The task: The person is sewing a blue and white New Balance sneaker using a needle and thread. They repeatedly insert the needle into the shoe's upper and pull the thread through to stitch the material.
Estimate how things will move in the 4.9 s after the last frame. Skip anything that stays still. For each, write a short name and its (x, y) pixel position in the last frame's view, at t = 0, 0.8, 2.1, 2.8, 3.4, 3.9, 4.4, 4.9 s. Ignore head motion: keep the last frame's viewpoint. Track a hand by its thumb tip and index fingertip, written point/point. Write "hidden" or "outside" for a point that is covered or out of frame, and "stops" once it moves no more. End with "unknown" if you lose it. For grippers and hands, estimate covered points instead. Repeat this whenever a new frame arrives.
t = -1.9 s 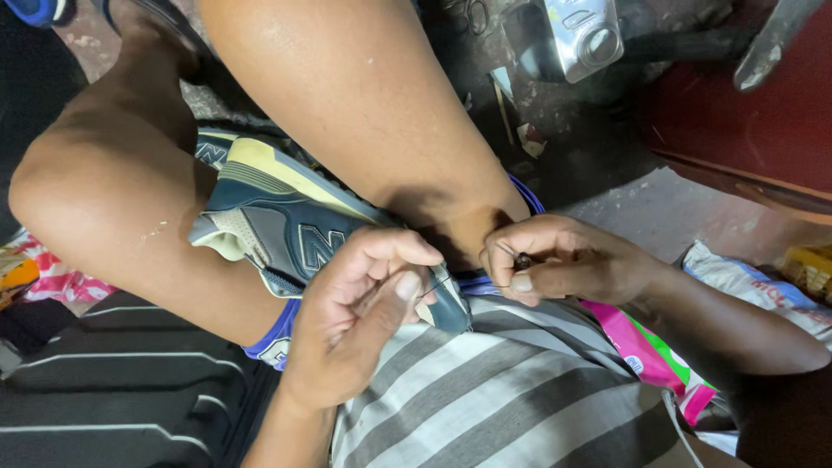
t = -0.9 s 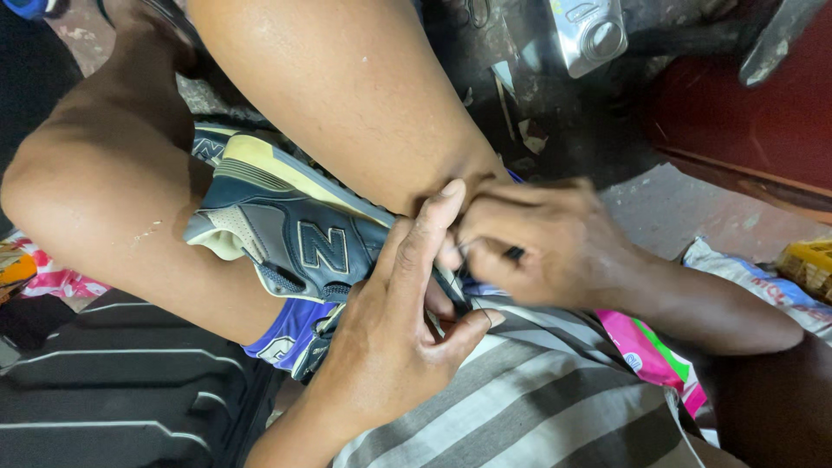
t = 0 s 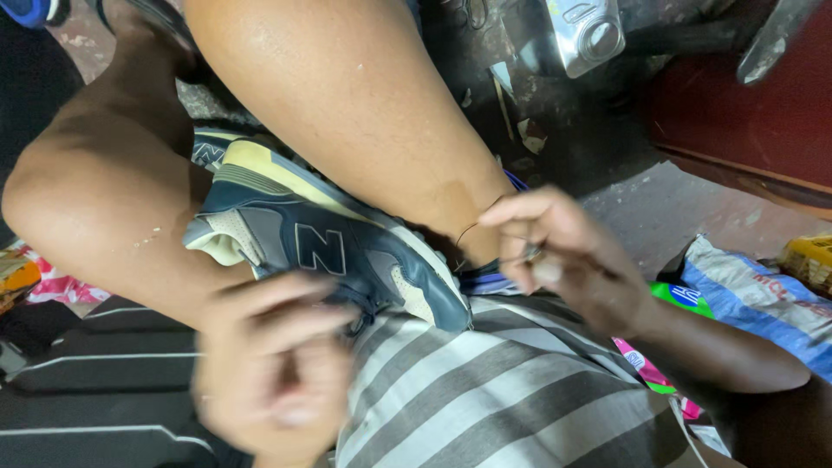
blue and white New Balance sneaker: (322, 244) (316, 248) (339, 212) (342, 210) (340, 212) (333, 207) (320, 186) (302, 211)
stitching awl needle: (530, 251) (495, 267) (517, 241) (542, 209) (570, 174) (548, 181) (521, 189) (488, 200)
black sewing thread: (465, 237) (510, 232) (199, 257) (192, 263) (196, 265) (196, 269) (193, 268) (184, 276)
left hand: (331, 292)/(328, 273) (150, 335)/(189, 336) (341, 270)/(338, 254) (354, 254)/(345, 233) (325, 259)/(326, 233) (355, 284)/(355, 257) (314, 283)/(327, 239) (373, 353)/(344, 247)
right hand: (528, 264)/(488, 217) (453, 316)/(441, 236) (479, 290)/(462, 207) (562, 298)/(514, 190) (539, 195)/(551, 202) (489, 179)/(496, 211) (467, 163)/(476, 196) (508, 161)/(482, 222)

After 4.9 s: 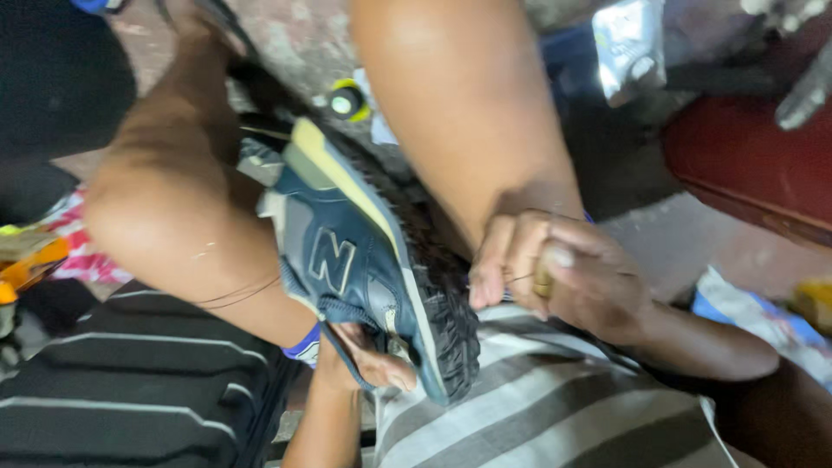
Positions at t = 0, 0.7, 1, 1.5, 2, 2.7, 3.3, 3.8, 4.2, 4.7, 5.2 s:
blue and white New Balance sneaker: (364, 257) (359, 243) (353, 244) (347, 239) (363, 228) (359, 240) (377, 248) (367, 230) (368, 235) (370, 245) (360, 247)
stitching awl needle: (542, 279) (404, 316) (372, 324) (369, 320) (413, 299) (456, 294) (499, 294) (485, 273) (485, 276) (495, 289) (499, 282)
black sewing thread: (237, 295) (250, 273) stops
left hand: (409, 383)/(388, 283) (338, 275)/(364, 178) (329, 269)/(358, 169) (367, 345)/(356, 232) (385, 295)/(379, 234) (431, 326)/(422, 284) (449, 317)/(474, 312) (466, 308)/(472, 290) (404, 275)/(440, 282) (453, 324)/(459, 311) (463, 313)/(460, 298)
right hand: (565, 254)/(532, 294) (462, 318)/(425, 306) (424, 328)/(387, 318) (428, 319)/(386, 311) (468, 303)/(431, 292) (495, 294)/(459, 284) (539, 306)/(506, 288) (526, 297)/(492, 267) (520, 303)/(493, 280) (536, 306)/(501, 288) (543, 321)/(491, 287)

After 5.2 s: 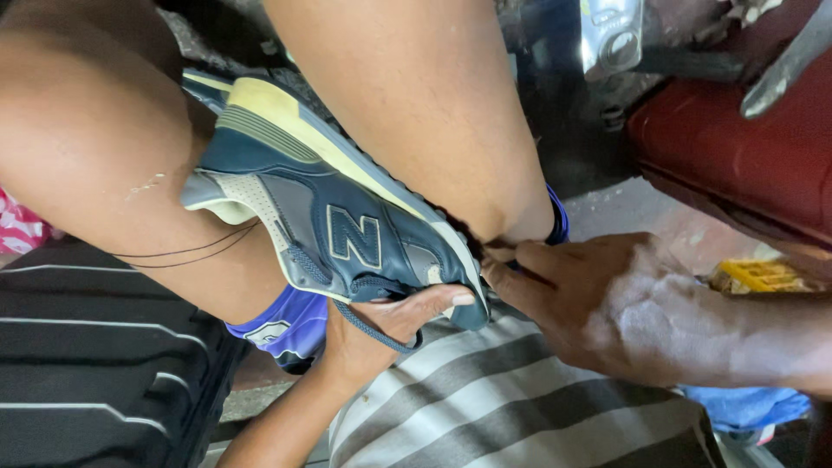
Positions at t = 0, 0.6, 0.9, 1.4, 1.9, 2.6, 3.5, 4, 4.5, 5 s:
blue and white New Balance sneaker: (341, 214) (323, 203) (318, 198) (318, 206) (337, 217) (332, 212) (332, 212) (333, 216) (345, 220) (357, 225)
stitching awl needle: (501, 263) (472, 252) (463, 251) (466, 253) (479, 247) hidden hidden hidden hidden hidden
black sewing thread: (189, 254) (189, 254) (189, 254) (189, 254) (189, 254) (165, 278) (113, 223) (151, 242) (150, 246) (172, 250)
left hand: (455, 298)/(451, 280) (441, 292)/(452, 277) (437, 287)/(444, 274) (421, 301)/(427, 256) (422, 292)/(415, 281) outside (261, 238)/(282, 235) (372, 267)/(373, 234) (386, 273)/(390, 250) (398, 276)/(403, 258)
right hand: (548, 307)/(492, 268) (517, 302)/(476, 257) (501, 293)/(479, 259) (489, 287)/(485, 280) (535, 262)/(526, 237) (541, 247)/(526, 230) (524, 252)/(504, 239) (511, 267)/(483, 255) (539, 298)/(505, 259) (552, 279)/(503, 252)

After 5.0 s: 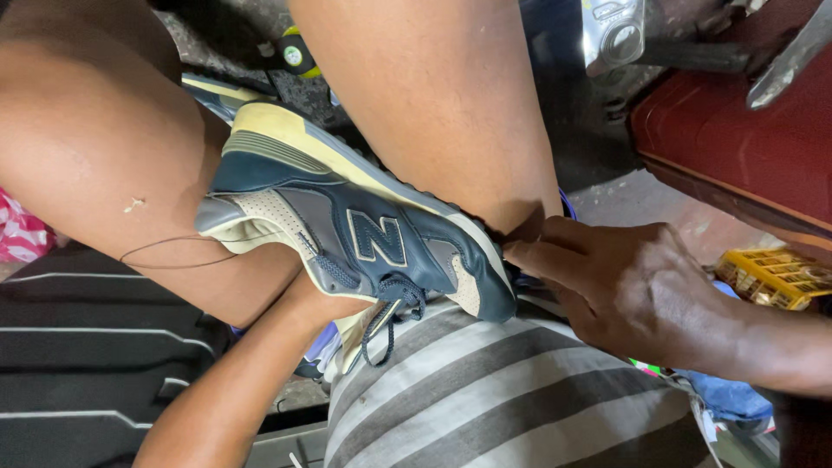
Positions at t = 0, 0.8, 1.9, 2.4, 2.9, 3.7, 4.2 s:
blue and white New Balance sneaker: (364, 224) (358, 217) (355, 223) (350, 225) (381, 220) (388, 217) (378, 239)
black sewing thread: (175, 254) (171, 238) (170, 249) (150, 253) (169, 248) (198, 247) (186, 254)
left hand: (406, 275)/(411, 256) (393, 271)/(403, 244) (380, 280)/(380, 240) (364, 292)/(360, 272) (546, 311)/(539, 262) (488, 275)/(496, 250) (457, 349)/(456, 341)
right hand: (568, 275)/(517, 249) (543, 276)/(526, 252) (510, 277)/(561, 257) (558, 237)/(619, 219) (564, 285)/(613, 248) (513, 275)/(503, 250) (537, 300)/(530, 300)

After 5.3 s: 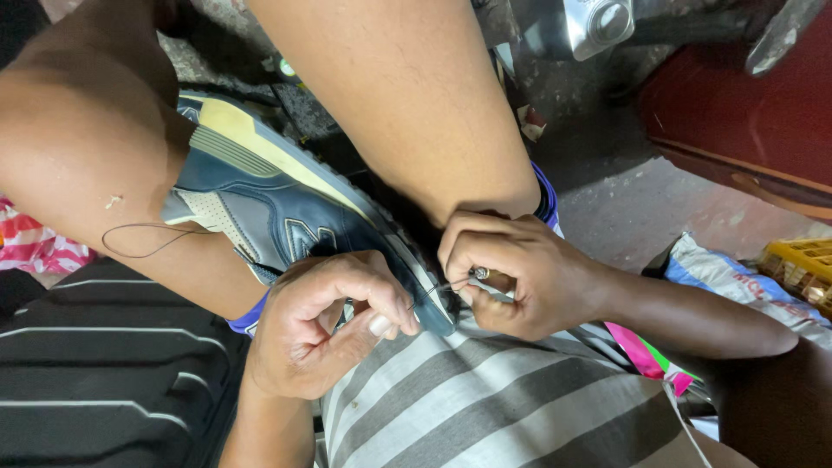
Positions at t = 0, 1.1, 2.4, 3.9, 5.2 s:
blue and white New Balance sneaker: (302, 214) (305, 202) (296, 212) (337, 210) (328, 232)
stitching awl needle: (481, 274) (531, 244) hidden (518, 234) (493, 261)
black sewing thread: (146, 241) (148, 232) (129, 238) hidden (198, 277)
left hand: (395, 317)/(395, 313) (410, 266)/(447, 249) (479, 301)/(456, 170) (304, 257)/(296, 232) (326, 283)/(326, 267)
right hand: (479, 288)/(477, 285) (500, 279)/(502, 279) (493, 277)/(469, 241) (485, 281)/(488, 200) (458, 306)/(446, 229)

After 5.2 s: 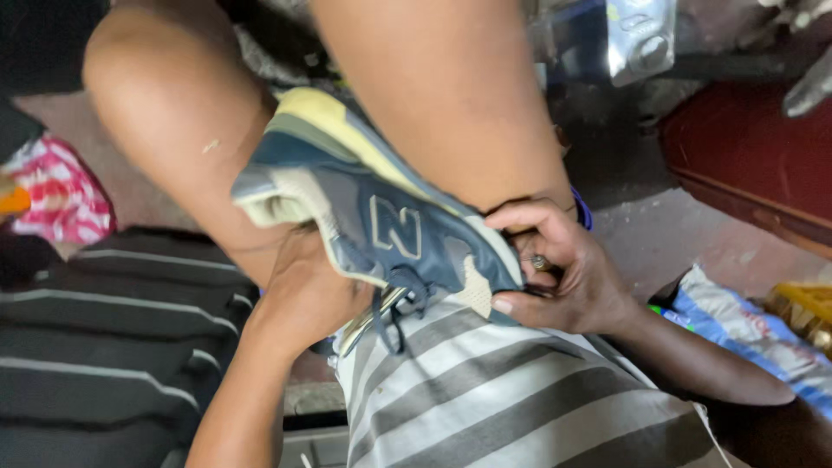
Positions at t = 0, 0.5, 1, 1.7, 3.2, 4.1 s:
blue and white New Balance sneaker: (383, 218) (348, 237) (356, 233) (388, 233) (322, 222) (326, 201)
stitching awl needle: (539, 263) (564, 284) hidden hidden hidden (318, 289)
black sewing thread: (254, 247) (245, 252) (256, 251) (266, 252) (369, 257) (347, 246)
left hand: (372, 268)/(372, 253) (359, 292)/(358, 271) (370, 296)/(353, 261) (405, 294)/(397, 254) (273, 293)/(327, 165) (304, 297)/(333, 181)
right hand: (500, 303)/(495, 228) (538, 342)/(519, 217) (531, 290)/(529, 278) (528, 244)/(539, 265) (476, 226)/(451, 207) (370, 295)/(330, 278)

